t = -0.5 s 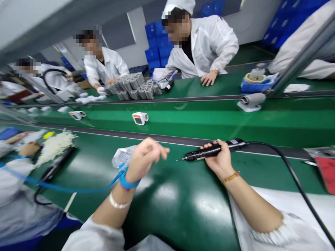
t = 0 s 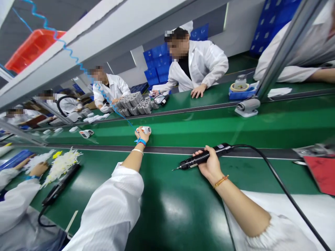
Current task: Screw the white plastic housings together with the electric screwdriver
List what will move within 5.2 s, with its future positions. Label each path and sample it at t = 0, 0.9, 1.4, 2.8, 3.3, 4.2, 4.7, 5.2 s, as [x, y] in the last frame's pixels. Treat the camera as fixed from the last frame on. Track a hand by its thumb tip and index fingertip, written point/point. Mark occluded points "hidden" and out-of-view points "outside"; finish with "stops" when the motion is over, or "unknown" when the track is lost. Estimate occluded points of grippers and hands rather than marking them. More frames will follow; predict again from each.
black electric screwdriver: [204, 156] [227, 148] [212, 166] [204, 160] [204, 160] [215, 154] stops
white monitor housing with grey cuff: [145, 131] [167, 186] [171, 195] [162, 189] [160, 189] [152, 131] stops
left hand: [150, 133]/[143, 127] [169, 177]/[168, 168] [182, 198]/[183, 181] [181, 197]/[187, 185] [181, 198]/[186, 183] [162, 144]/[159, 139] [144, 160]/[145, 160] [126, 172]/[126, 173]
right hand: [206, 147]/[206, 150] [230, 138]/[225, 140] [215, 162]/[209, 152] [196, 160]/[195, 156] [195, 160]/[193, 155] [214, 144]/[213, 147] stops

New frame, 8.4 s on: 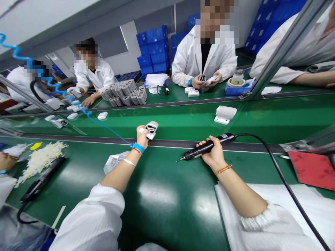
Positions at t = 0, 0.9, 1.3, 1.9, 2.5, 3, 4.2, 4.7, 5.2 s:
black electric screwdriver: [208, 146] [229, 153] [218, 152] [216, 155] [214, 156] [217, 153] [209, 147] stops
white monitor housing with grey cuff: [151, 130] [151, 190] [152, 186] [153, 185] [157, 187] [164, 190] [183, 116] stops
left hand: [148, 130]/[145, 127] [176, 185]/[180, 172] [175, 186]/[181, 173] [174, 185]/[182, 173] [173, 186]/[182, 173] [176, 185]/[181, 172] [149, 150]/[151, 147] [120, 167]/[119, 169] [118, 165]/[118, 165]
right hand: [209, 136]/[209, 140] [230, 147]/[217, 141] [210, 149]/[204, 144] [208, 155]/[202, 148] [204, 157]/[201, 152] [208, 153]/[202, 147] [207, 139]/[206, 141] stops

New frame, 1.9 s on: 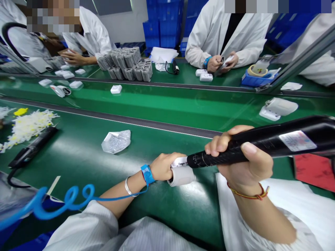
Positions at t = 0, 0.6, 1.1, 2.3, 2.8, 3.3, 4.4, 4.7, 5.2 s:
black electric screwdriver: [259, 144] [256, 145] [258, 143] [217, 136] [216, 136] stops
white monitor housing with grey cuff: [182, 172] [180, 173] [183, 176] [215, 92] stops
left hand: [178, 169]/[187, 158] [176, 169]/[187, 158] [179, 169]/[186, 157] [154, 131]/[155, 128] [119, 145]/[118, 147] [118, 143]/[117, 142] [182, 151]/[177, 151] stops
right hand: [246, 143]/[237, 134] [242, 145]/[232, 139] [244, 141]/[234, 133] [218, 127]/[216, 130] [217, 128]/[216, 130] [217, 128]/[216, 130] [222, 128]/[220, 131] [220, 128]/[218, 131] [219, 128]/[217, 131]

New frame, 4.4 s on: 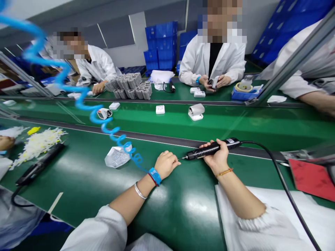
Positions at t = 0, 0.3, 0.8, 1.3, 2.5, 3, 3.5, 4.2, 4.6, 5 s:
black electric screwdriver: [212, 149] [211, 149] [211, 149] [210, 149] [210, 149] [210, 149] [209, 149] [209, 149] [213, 148] [259, 146]
white monitor housing with grey cuff: [104, 114] [104, 114] [104, 114] [104, 114] [104, 114] [104, 114] [133, 120] [157, 126] [172, 180] [168, 178]
left hand: [181, 163]/[176, 164] [180, 163]/[176, 163] [179, 162]/[174, 162] [181, 165]/[176, 156] [183, 172]/[183, 154] [179, 160]/[176, 143] unknown
right hand: [216, 140]/[214, 143] [214, 140]/[213, 143] [214, 140]/[212, 143] [212, 140]/[211, 144] [212, 140]/[211, 143] [211, 140]/[211, 143] [212, 139]/[211, 142] [211, 139]/[211, 142] [217, 139]/[215, 142] [270, 137]/[254, 133]

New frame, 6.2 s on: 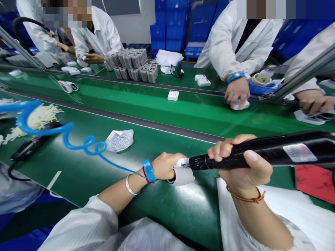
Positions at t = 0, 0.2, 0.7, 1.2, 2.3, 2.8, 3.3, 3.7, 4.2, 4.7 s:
black electric screwdriver: [262, 153] [262, 154] [267, 157] [228, 144] [214, 144] stops
white monitor housing with grey cuff: [183, 172] [183, 173] [187, 180] [177, 169] [179, 102] stops
left hand: [179, 169]/[187, 161] [179, 169]/[188, 161] [179, 170]/[187, 161] [167, 155]/[166, 153] [120, 144]/[118, 143] [119, 139]/[119, 141] [180, 153]/[176, 153] [180, 153]/[176, 152] [179, 152]/[175, 152] [176, 158]/[174, 138]
right hand: [249, 150]/[239, 143] [247, 152]/[238, 144] [247, 155]/[241, 147] [233, 133]/[231, 136] [216, 136]/[216, 139] [214, 136]/[214, 139] [223, 136]/[219, 139] [222, 136]/[218, 139] [221, 136]/[218, 139] [219, 135]/[217, 139]

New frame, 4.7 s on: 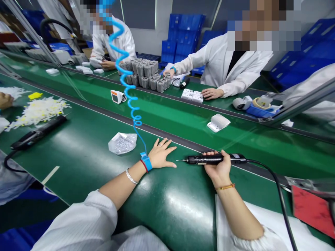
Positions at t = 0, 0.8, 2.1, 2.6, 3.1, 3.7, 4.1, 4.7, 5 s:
black electric screwdriver: [216, 160] [216, 159] [215, 159] [216, 159] [216, 159] [228, 160] [288, 174] [270, 173] [266, 172]
white monitor housing with grey cuff: [118, 97] [118, 97] [118, 97] [118, 97] [154, 105] [187, 152] [191, 197] [191, 184] [190, 185]
right hand: [221, 150]/[218, 154] [220, 150]/[218, 153] [220, 150]/[218, 154] [220, 150]/[218, 153] [221, 149]/[219, 152] [235, 151]/[230, 153] [310, 167]/[285, 157] [262, 166]/[249, 157] [257, 165]/[246, 157]

